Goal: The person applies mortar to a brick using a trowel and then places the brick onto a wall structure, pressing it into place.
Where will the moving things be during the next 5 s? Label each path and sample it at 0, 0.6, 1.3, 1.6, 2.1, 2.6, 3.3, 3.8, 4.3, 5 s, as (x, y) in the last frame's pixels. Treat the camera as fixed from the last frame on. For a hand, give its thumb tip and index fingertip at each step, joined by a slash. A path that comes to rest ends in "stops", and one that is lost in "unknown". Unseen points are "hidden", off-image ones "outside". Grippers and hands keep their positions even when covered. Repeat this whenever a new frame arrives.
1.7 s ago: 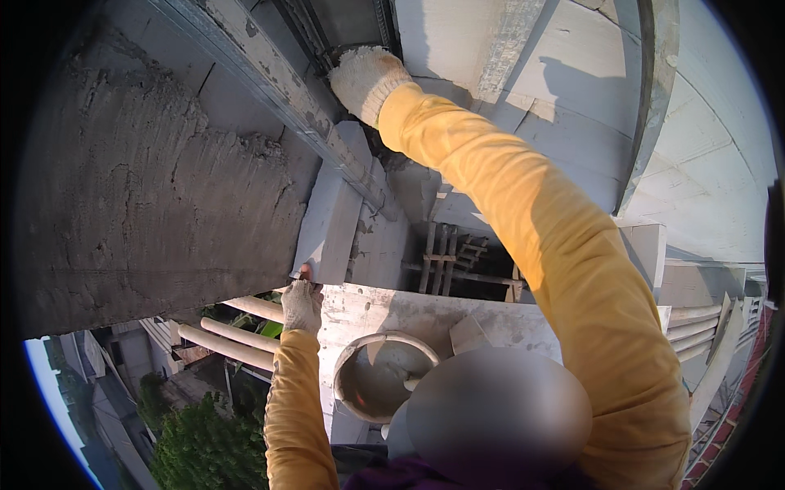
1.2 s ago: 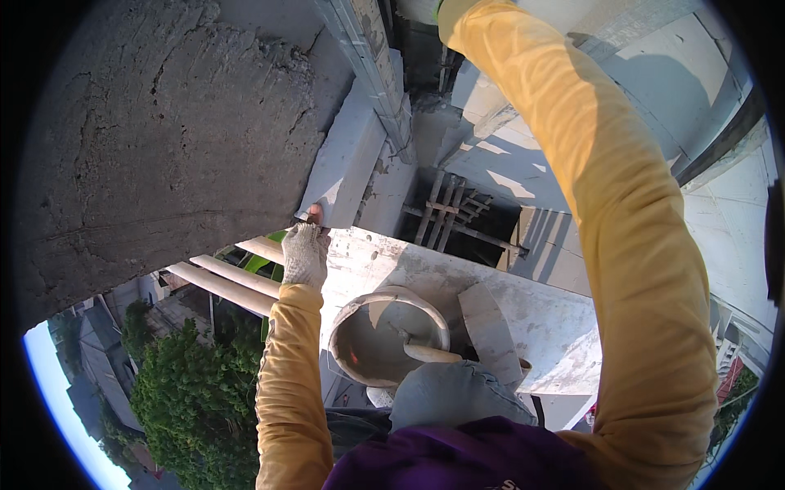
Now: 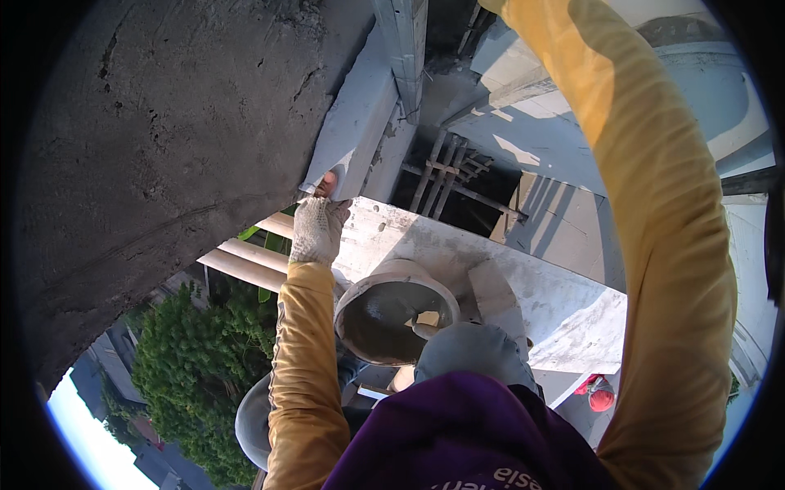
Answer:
long white lightweight concrete brick: (356, 120) (357, 113) (368, 103) (370, 98) (380, 97) (376, 97) (364, 101) (368, 100) (377, 100) (368, 106)
left hand: (322, 177)/(330, 179) (339, 181)/(337, 175) (327, 184)/(333, 184) (334, 176)/(335, 178) (345, 173)/(344, 177) (339, 181)/(339, 178) (328, 193)/(334, 182) (333, 188)/(338, 184) (339, 186)/(344, 188) (331, 187)/(333, 197)
right hand: outside outside outside outside (422, 9)/(428, 6) (408, 32)/(425, 11) (400, 30)/(413, 12) (408, 23)/(417, 11) (419, 26)/(432, 12) (413, 20)/(406, 14)

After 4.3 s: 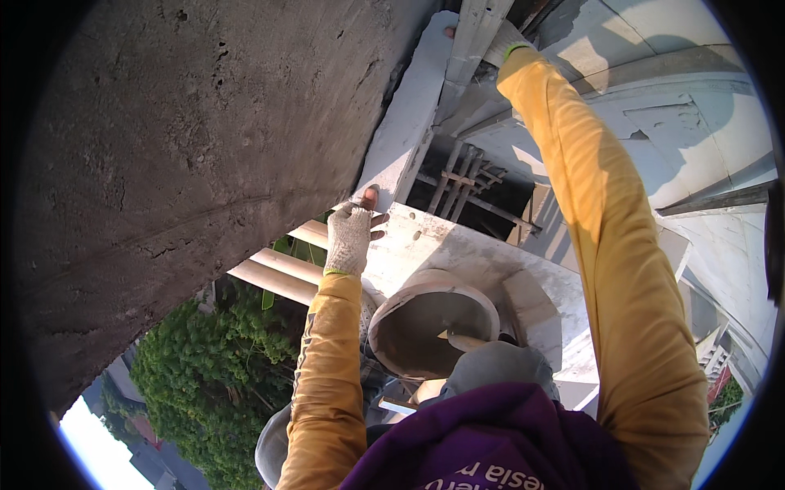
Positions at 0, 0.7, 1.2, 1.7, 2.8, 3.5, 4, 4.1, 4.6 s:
long white lightweight concrete brick: (408, 108) (399, 114) (401, 111) (400, 111) (403, 113) (405, 109) (406, 80) (399, 115) (399, 115)
left hand: (369, 195)/(372, 197) (360, 196)/(360, 207) (367, 192)/(366, 203) (369, 191)/(366, 218) (376, 199)/(368, 218) (373, 196)/(369, 222) (358, 218)/(363, 220) (364, 214)/(367, 224) (371, 191)/(360, 206)
right hand: (448, 35)/(459, 22) (443, 29)/(435, 22) (440, 39)/(458, 20) (432, 40)/(454, 27) (448, 25)/(439, 21) (450, 117)/(445, 113) (360, 105)/(361, 94) (370, 107)/(371, 99) (430, 109)/(433, 98)

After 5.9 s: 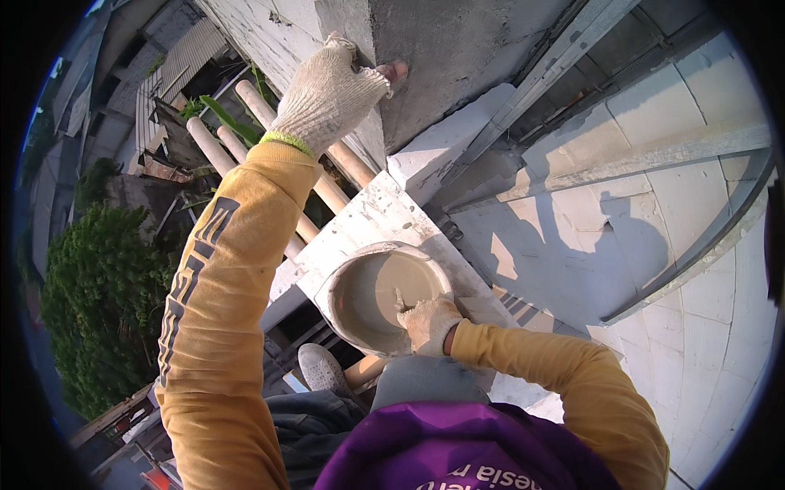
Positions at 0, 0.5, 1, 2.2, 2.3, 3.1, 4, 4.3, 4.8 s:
pointed steel trowel with wooden handle: (402, 306) (415, 297) (400, 317) (446, 142) (455, 140) (404, 164) (416, 155) (474, 143) (408, 169)
left hand: (404, 73)/(349, 75) (286, 79)/(299, 42) unknown
right hand: (416, 339)/(413, 318) (448, 325)/(448, 303) (429, 351)/(444, 341) (407, 166)/(407, 167) (413, 163)/(414, 163) (368, 186)/(372, 185) (392, 182)/(397, 185) (465, 159)/(470, 171) (390, 186)/(391, 194)

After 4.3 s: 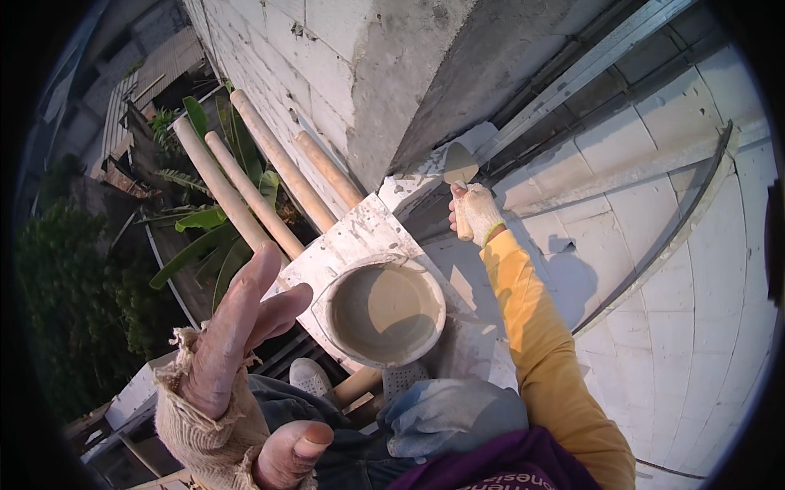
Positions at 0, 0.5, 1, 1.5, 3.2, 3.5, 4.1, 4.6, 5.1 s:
pointed steel trowel with wooden handle: (460, 170) (404, 189) (431, 174) (433, 186) (471, 165) (419, 202) (492, 172) (463, 162) (429, 186)
left hand: (343, 430)/(221, 252) (345, 422)/(231, 237) (331, 433)/(215, 235) (289, 409)/(198, 230) (242, 354)/(175, 229) (260, 357)/(186, 220) (249, 344)/(186, 224) (233, 359)/(167, 231) (265, 356)/(197, 213)
right hand: (452, 183)/(453, 195) (387, 203)/(386, 212) (442, 182)/(425, 194) (457, 207)/(464, 203) (478, 188)/(483, 190) (438, 229)/(448, 228) (470, 216)/(465, 216) (448, 211)/(455, 205) (464, 223)/(468, 211)

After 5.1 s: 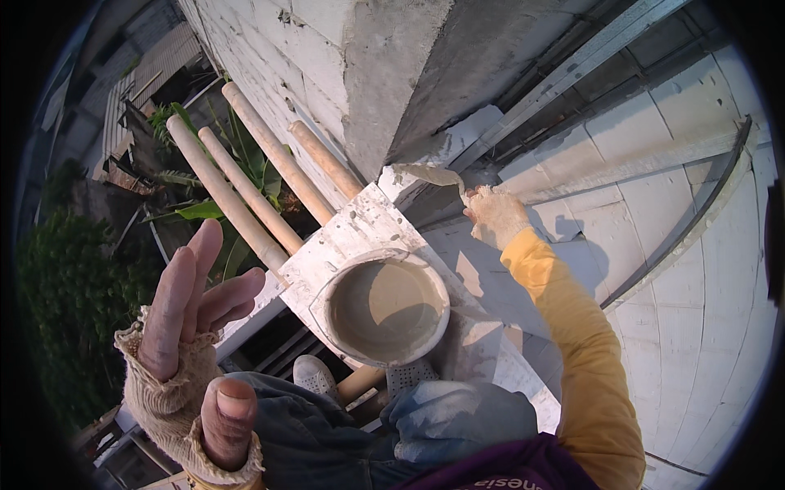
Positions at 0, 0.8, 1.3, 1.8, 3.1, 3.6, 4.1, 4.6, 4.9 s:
pointed steel trowel with wooden handle: (437, 176) (453, 201) (387, 306) (395, 316) (457, 162) (453, 139) (402, 181) (432, 180) (426, 168)
left hand: (236, 400)/(171, 235) (210, 387)/(158, 224) unknown
right hand: (474, 215)/(478, 202) (490, 243)/(494, 227) (417, 326)/(421, 314) (430, 347)/(438, 335) (421, 161)/(419, 164) (435, 152)/(438, 154) (389, 205)/(390, 210) (442, 211)/(441, 214) (485, 207)/(474, 188)

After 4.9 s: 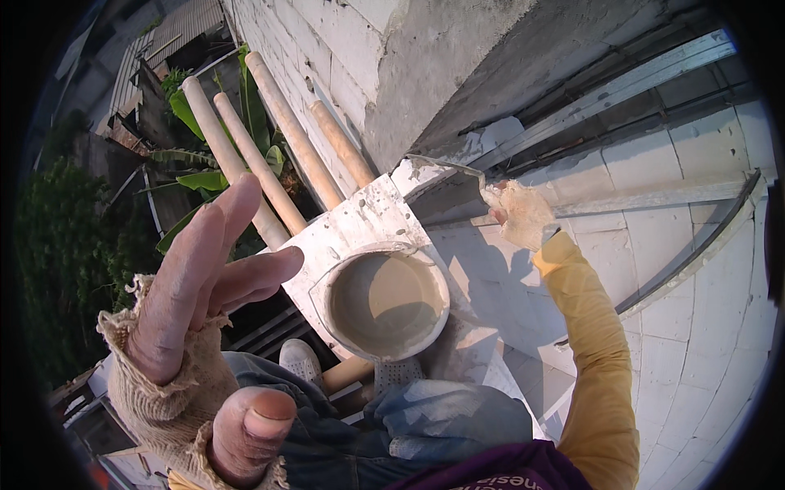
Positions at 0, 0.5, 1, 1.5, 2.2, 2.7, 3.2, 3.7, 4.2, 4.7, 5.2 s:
pointed steel trowel with wooden handle: (451, 167) (461, 162) (452, 155) (457, 172) (382, 201) (480, 181) (435, 194) (499, 190) (451, 188) (454, 168) (486, 154)
left hand: (281, 428)/(190, 191) (293, 382)/(196, 190) (284, 359)/(193, 186) (281, 381)/(193, 190) (292, 391)/(203, 191) (274, 405)/(195, 195) (293, 400)/(205, 183) (253, 327)/(199, 180) (276, 351)/(207, 183) (304, 348)/(218, 175) (301, 345)/(226, 172)
right hand: (503, 214)/(495, 194) (503, 202)/(496, 182) (501, 179)/(494, 164) (478, 214)/(479, 212) (386, 211)/(379, 224) (480, 209)/(479, 213) (443, 224)/(438, 232) (451, 210)/(444, 215) (477, 225)/(484, 218) (494, 191)/(497, 186) (517, 170)/(518, 174)

